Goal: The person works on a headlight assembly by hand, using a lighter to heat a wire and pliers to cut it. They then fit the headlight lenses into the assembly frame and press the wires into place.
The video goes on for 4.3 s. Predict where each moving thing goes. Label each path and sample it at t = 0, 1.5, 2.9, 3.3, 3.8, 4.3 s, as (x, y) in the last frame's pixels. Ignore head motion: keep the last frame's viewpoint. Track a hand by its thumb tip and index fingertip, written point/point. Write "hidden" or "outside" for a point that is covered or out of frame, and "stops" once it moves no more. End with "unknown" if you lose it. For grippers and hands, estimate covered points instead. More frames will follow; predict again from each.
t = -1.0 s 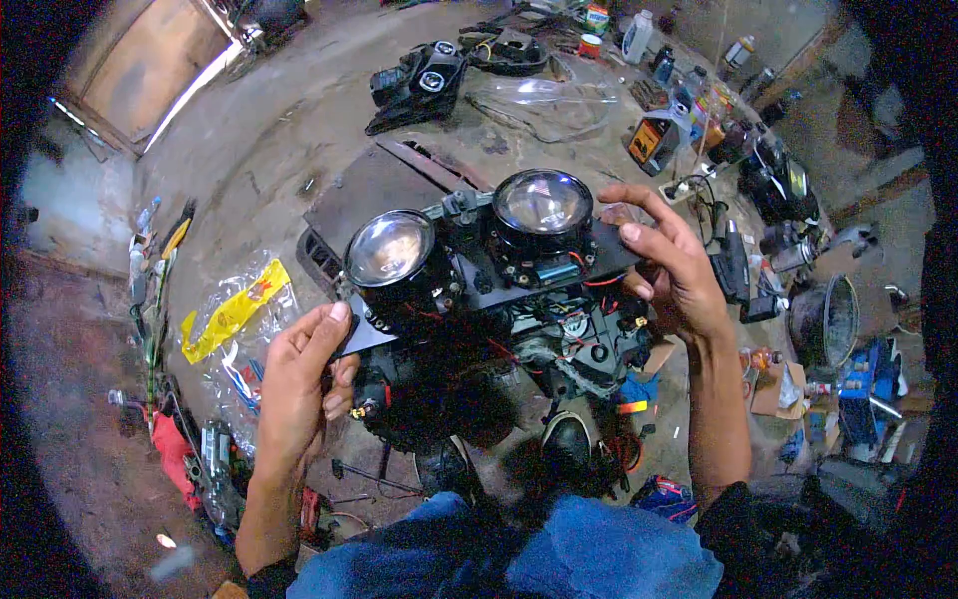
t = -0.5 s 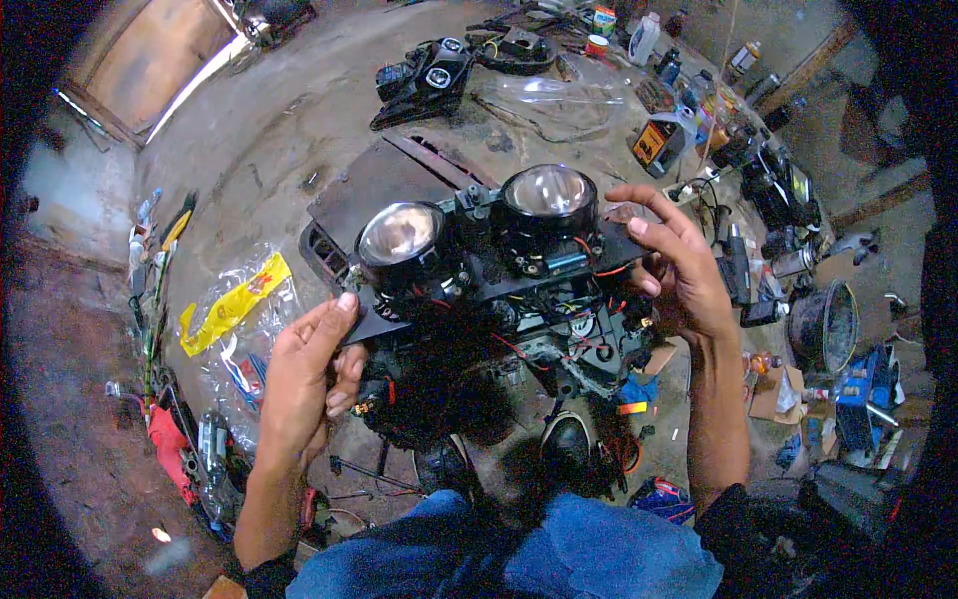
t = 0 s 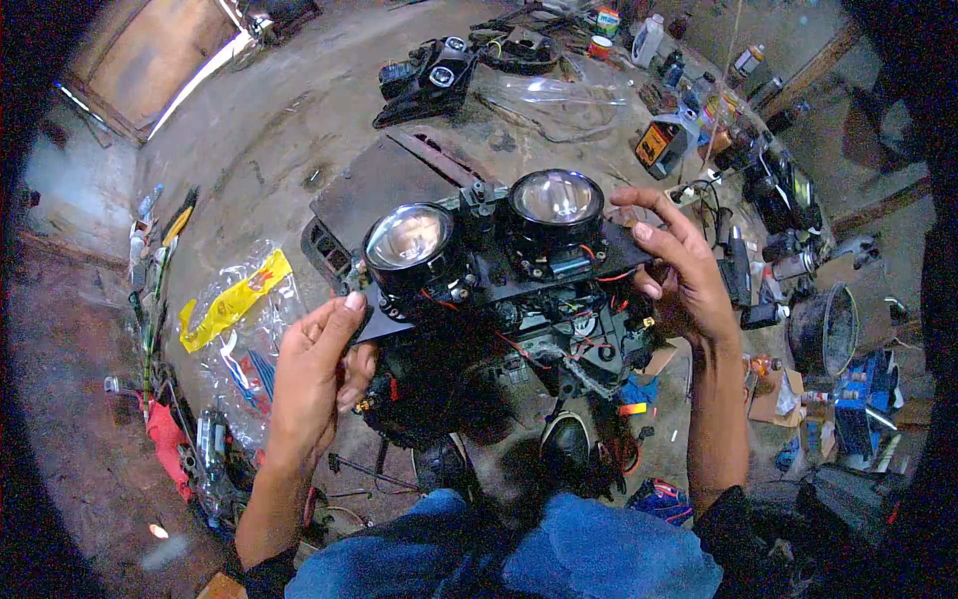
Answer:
black bracket with twin projector lenses and wires: (486, 259) (496, 265) (492, 272) (491, 281) (507, 277) (495, 277)
left hand: (352, 294)/(366, 329) (352, 298)/(374, 317) (369, 307)/(382, 330) (374, 319)/(381, 335) (374, 315)/(386, 325) (368, 317)/(375, 333)
right hand: (637, 223)/(614, 201) (569, 355)/(579, 334) (616, 262)/(622, 238) (620, 263)/(618, 237) (623, 267)/(626, 243) (614, 267)/(622, 247)

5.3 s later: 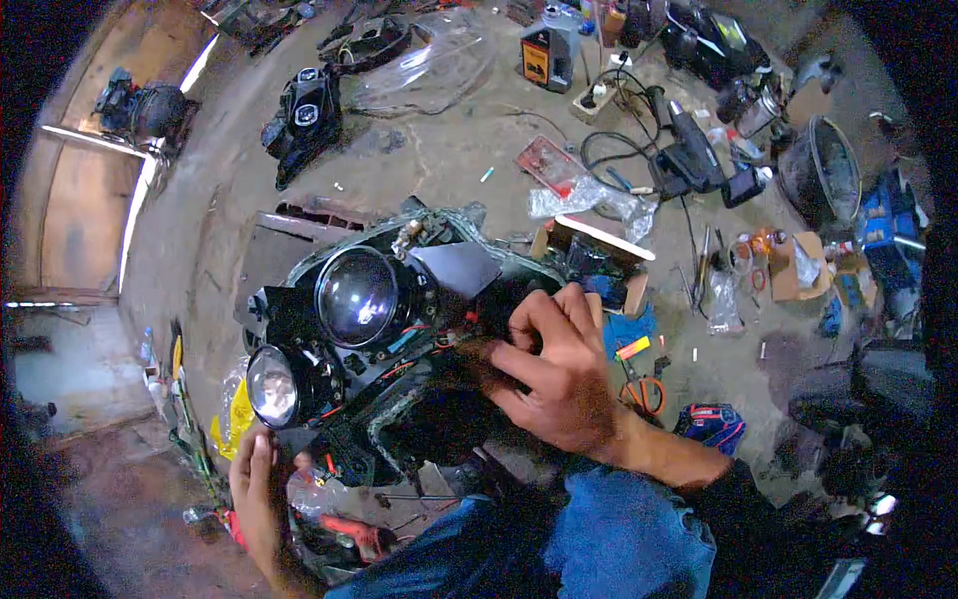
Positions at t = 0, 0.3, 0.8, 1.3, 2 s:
left hand: (259, 438)/(276, 430) (247, 464)/(240, 459) (441, 473)/(427, 446) (417, 402)/(399, 363) (439, 383)/(431, 358)
right hand: (491, 378)/(489, 357) (483, 381)/(478, 352) (477, 370)/(482, 347) (468, 391)/(482, 366) (496, 351)/(492, 328)

